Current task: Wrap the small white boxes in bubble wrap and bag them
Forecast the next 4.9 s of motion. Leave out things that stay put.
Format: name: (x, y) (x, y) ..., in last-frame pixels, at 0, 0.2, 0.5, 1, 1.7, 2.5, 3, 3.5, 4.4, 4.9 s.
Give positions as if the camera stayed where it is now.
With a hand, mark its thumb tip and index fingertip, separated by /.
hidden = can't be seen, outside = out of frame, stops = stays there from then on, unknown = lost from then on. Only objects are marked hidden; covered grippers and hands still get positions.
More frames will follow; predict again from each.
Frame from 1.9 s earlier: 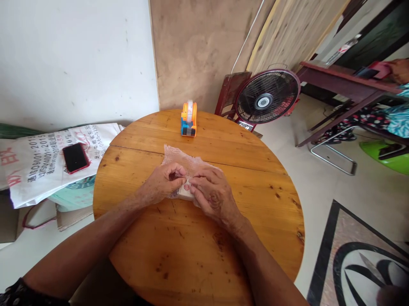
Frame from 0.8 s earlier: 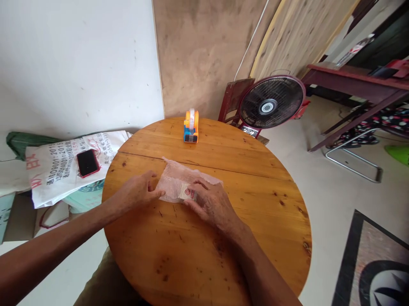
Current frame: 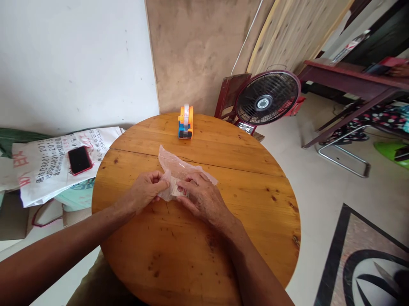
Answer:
pink bubble wrap sheet: (181, 173) (183, 174) (184, 175) (177, 179) (179, 174) (184, 175) (187, 173) (192, 183) (196, 180) (193, 179)
left hand: (171, 183)/(167, 185) (174, 187)/(171, 188) (176, 187)/(175, 190) (164, 182)/(154, 193) (168, 181)/(163, 182) (174, 187)/(179, 188) (178, 189)/(182, 189) stops
right hand: (179, 197)/(178, 189) (179, 197)/(177, 189) (179, 196)/(181, 181) (180, 196)/(179, 177) (179, 196)/(176, 181) (178, 198)/(180, 172) (186, 196)/(184, 175) (192, 162)/(183, 161) (205, 179)/(208, 168) (202, 190)/(210, 176)

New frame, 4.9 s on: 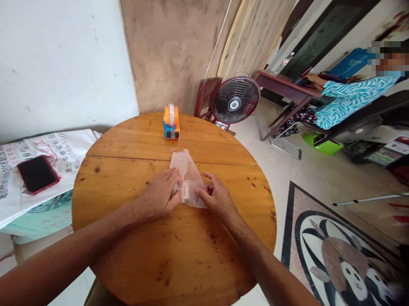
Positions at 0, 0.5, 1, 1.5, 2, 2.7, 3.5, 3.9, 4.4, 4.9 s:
pink bubble wrap sheet: (188, 178) (184, 175) stops
left hand: (178, 191)/(181, 188) (179, 191)/(183, 184) (179, 192)/(183, 178) (182, 186)/(174, 183) (178, 191)/(177, 189) (178, 191)/(177, 190) (180, 190)/(185, 184) stops
right hand: (197, 188)/(201, 174) (185, 181)/(188, 168) (190, 189)/(182, 172) (190, 199)/(182, 170) (194, 159)/(190, 150) (183, 154)/(182, 156) (179, 159)/(180, 149) unknown

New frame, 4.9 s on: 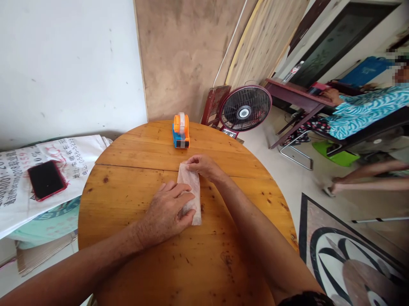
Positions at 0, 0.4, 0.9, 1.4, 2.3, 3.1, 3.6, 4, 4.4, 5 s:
pink bubble wrap sheet: (191, 189) (190, 189) (192, 189) (189, 194) (194, 216) (190, 220) (187, 207) (190, 205) (188, 207) (190, 214)
small white box with red print: (189, 208) (189, 209) (190, 208) (187, 205) (190, 217) (187, 215) (186, 216) (189, 213) (188, 213) (189, 222)
left hand: (190, 207)/(194, 201) (190, 207)/(194, 201) (189, 207)/(193, 199) (186, 205)/(176, 194) (184, 207)/(188, 203) (181, 217)/(196, 200) (186, 201)/(188, 200) (189, 203)/(190, 196) (193, 214)/(199, 197) (192, 227)/(197, 208)
right hand: (187, 168)/(188, 167) (186, 165)/(189, 165) (190, 165)/(195, 164) (192, 177)/(198, 181) (196, 219)/(192, 221) (192, 227)/(182, 226) (196, 206)/(193, 189) (191, 211)/(197, 176) (197, 202)/(197, 179) (197, 204)/(196, 186)

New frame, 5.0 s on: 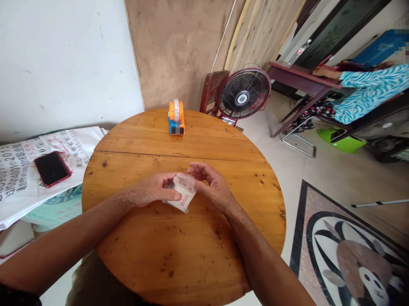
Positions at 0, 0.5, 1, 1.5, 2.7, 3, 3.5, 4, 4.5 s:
pink bubble wrap sheet: (183, 190) (184, 189) (182, 190) (181, 187) (178, 184) (177, 184) (177, 183) (179, 180) (180, 179)
small white box with red print: (182, 196) (183, 195) (182, 193) (181, 190) (179, 184) (179, 183) (180, 183) (181, 179) (182, 178)
left hand: (183, 199)/(190, 185) (185, 200)/(191, 183) (185, 190)/(187, 178) (182, 185)/(183, 175) (176, 179)/(180, 173) (176, 179)/(180, 173) (174, 178)/(178, 169) (175, 180)/(176, 166) (174, 181)/(176, 166)
right hand: (189, 181)/(190, 167) (194, 172)/(190, 174) (189, 177)/(182, 178) (187, 180)/(180, 180) (186, 190)/(178, 188) (187, 189)/(185, 175) (181, 195)/(182, 174) (183, 189)/(184, 166) (185, 188)/(188, 165)

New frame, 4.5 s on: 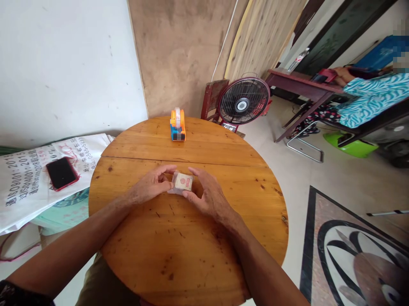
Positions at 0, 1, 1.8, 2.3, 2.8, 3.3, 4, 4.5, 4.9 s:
pink bubble wrap sheet: (181, 183) (181, 186) (180, 186) (181, 188) (182, 190) (183, 190) (186, 192) stops
small white box with red print: (183, 182) (183, 186) (182, 186) (183, 188) (183, 189) (184, 191) (185, 198) stops
left hand: (174, 185)/(177, 170) (181, 192)/(183, 172) (178, 195)/(181, 170) (176, 196)/(184, 172) (179, 185)/(182, 176) (180, 189)/(183, 172) (181, 201)/(187, 171) (182, 204)/(190, 180) (184, 203)/(189, 174)
right hand: (185, 191)/(188, 170) (189, 193)/(184, 169) (184, 188)/(184, 180) (185, 182)/(183, 185) (190, 179)/(188, 182) (193, 176)/(192, 181) (202, 172)/(201, 176) (206, 169)/(202, 173) (202, 174)/(201, 176)

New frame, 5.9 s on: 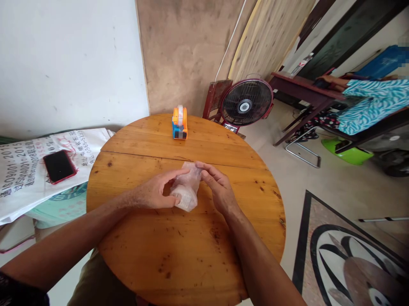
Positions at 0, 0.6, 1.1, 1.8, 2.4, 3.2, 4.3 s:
pink bubble wrap sheet: (187, 185) (185, 190) (182, 195) (187, 179) (182, 182) (180, 176) (180, 179)
small white box with red print: (186, 200) (177, 193) stops
left hand: (179, 201)/(189, 171) (177, 185)/(183, 173) (178, 194)/(193, 171) (172, 172)/(175, 163) (178, 175)/(173, 174) (158, 157)/(153, 154) (170, 172)/(169, 184)
right hand: (202, 171)/(195, 165) (204, 166)/(198, 161) (181, 182)/(185, 173) (205, 167)/(206, 170) (195, 172)/(187, 165) (207, 166)/(208, 164) (204, 175)/(202, 176)

